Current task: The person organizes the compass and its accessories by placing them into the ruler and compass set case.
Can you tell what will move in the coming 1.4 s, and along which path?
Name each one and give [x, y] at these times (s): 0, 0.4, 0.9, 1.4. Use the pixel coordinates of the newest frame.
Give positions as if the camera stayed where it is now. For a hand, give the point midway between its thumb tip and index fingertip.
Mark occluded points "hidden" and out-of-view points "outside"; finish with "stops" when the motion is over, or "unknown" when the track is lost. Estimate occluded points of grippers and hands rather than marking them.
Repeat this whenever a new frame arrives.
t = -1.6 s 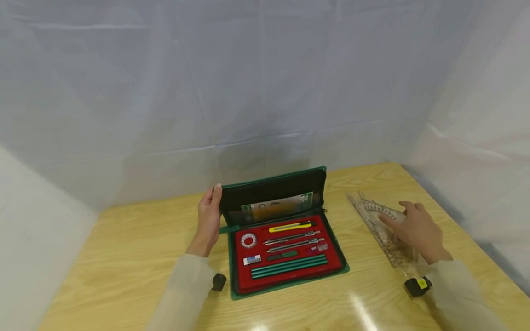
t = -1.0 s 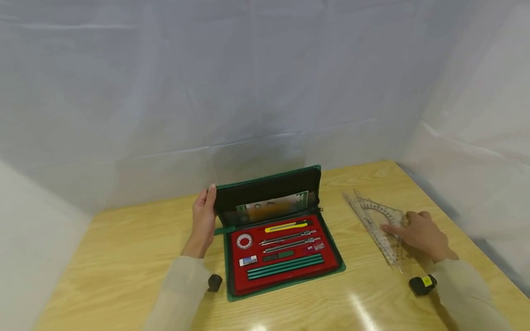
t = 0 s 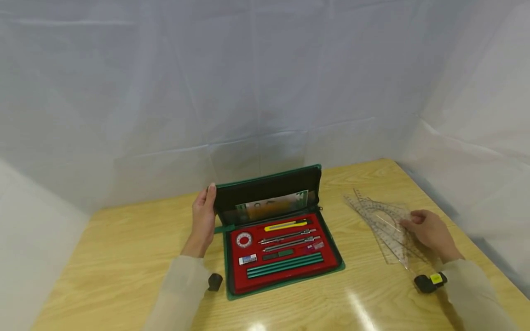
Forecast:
clear set square with protractor: [392, 222] [397, 218] [397, 211] hidden

